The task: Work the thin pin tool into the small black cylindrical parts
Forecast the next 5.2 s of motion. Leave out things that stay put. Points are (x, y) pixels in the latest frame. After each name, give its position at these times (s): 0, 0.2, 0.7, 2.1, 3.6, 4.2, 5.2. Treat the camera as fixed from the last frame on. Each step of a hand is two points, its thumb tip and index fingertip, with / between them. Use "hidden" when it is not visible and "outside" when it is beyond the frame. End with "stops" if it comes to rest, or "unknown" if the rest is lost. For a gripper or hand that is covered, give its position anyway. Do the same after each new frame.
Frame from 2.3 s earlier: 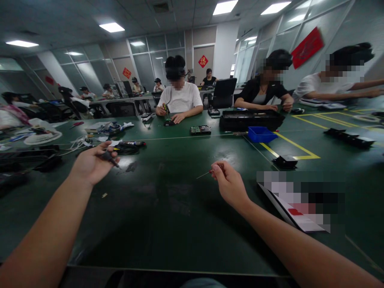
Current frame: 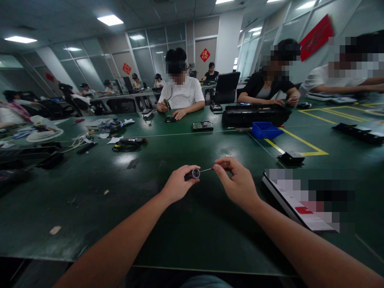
right hand: (215, 166)/(215, 166) (216, 168)/(212, 161) (219, 166)/(212, 164) (219, 160)/(216, 163) (223, 157)/(218, 162) (221, 159)/(217, 163) (216, 164)/(213, 162)

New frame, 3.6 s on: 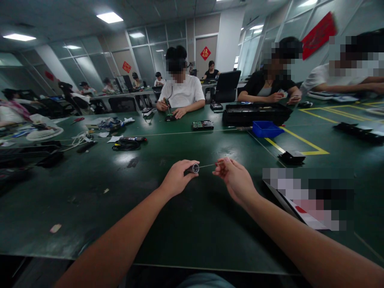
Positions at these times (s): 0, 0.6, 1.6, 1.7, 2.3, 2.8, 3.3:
small black cylindrical part: (193, 169) (194, 171) (192, 170) (192, 170) (193, 171) (193, 170) (185, 163)
left hand: (196, 174)/(200, 164) (197, 177)/(200, 167) (196, 176)/(198, 165) (196, 175)/(198, 164) (196, 176)/(200, 166) (196, 175)/(198, 166) (195, 163)/(193, 164)
right hand: (223, 156)/(218, 161) (221, 157)/(217, 161) (216, 162)/(213, 161) (218, 159)/(215, 161) (222, 157)/(219, 161) (224, 158)/(221, 161) (230, 159)/(224, 159)

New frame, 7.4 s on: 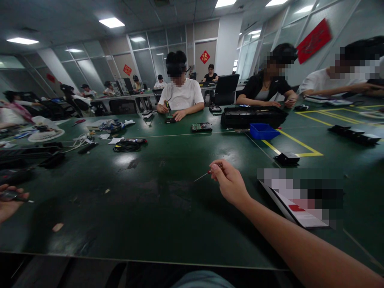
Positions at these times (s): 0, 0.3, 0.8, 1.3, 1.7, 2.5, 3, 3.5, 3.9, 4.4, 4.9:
thin pin tool with red handle: (205, 175) (205, 176) (205, 176) (204, 176) (205, 174) (209, 177) (210, 166) (210, 165) (208, 168) stops
small black cylindrical part: hidden hidden hidden hidden (157, 157) (193, 171) stops
right hand: (213, 166)/(209, 169) (212, 166)/(209, 170) (211, 166)/(208, 170) (211, 166)/(208, 170) (210, 166)/(208, 170) (212, 164)/(212, 170) (218, 160)/(215, 159) (219, 158)/(217, 160) (213, 162)/(223, 175) (209, 168)/(213, 169) (216, 162)/(210, 162)

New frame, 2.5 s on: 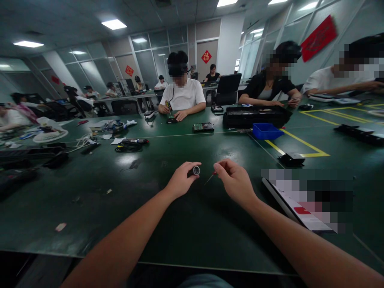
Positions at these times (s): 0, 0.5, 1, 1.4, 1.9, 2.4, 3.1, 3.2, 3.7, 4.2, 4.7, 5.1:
thin pin tool with red handle: (211, 178) (212, 166) (212, 165) (210, 169) (208, 169) (210, 169) (212, 165) (213, 168) (213, 166) (212, 168) stops
right hand: (214, 165)/(214, 170) (221, 160)/(218, 160) (222, 159)/(220, 160) (215, 163)/(226, 176) (211, 169)/(215, 169) (218, 163)/(212, 163) (225, 157)/(220, 161) (226, 158)/(222, 163) (224, 157)/(220, 161) (221, 161)/(217, 164) stops

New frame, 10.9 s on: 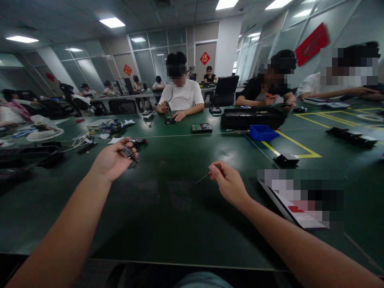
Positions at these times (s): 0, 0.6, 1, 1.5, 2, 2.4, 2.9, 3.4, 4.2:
thin pin tool with red handle: (205, 177) (206, 174) (208, 173) (209, 168) (207, 171) (206, 170) (208, 171) (206, 166) (208, 167)
small black cylindrical part: (128, 153) (192, 176) (193, 176) (193, 172) stops
left hand: (127, 149)/(128, 139) (192, 181)/(199, 170) (193, 179)/(200, 172) (196, 177)/(199, 167) (197, 179)/(200, 169) (196, 178)/(198, 168) (196, 178)/(199, 168) (194, 174)/(196, 164) (196, 176)/(199, 167)
right hand: (211, 167)/(208, 171) (207, 170)/(205, 173) (217, 163)/(214, 167) (218, 162)/(215, 162) (210, 166)/(216, 173) (213, 169)/(209, 167) (215, 166)/(208, 168) (219, 159)/(213, 163) (219, 159)/(215, 162)

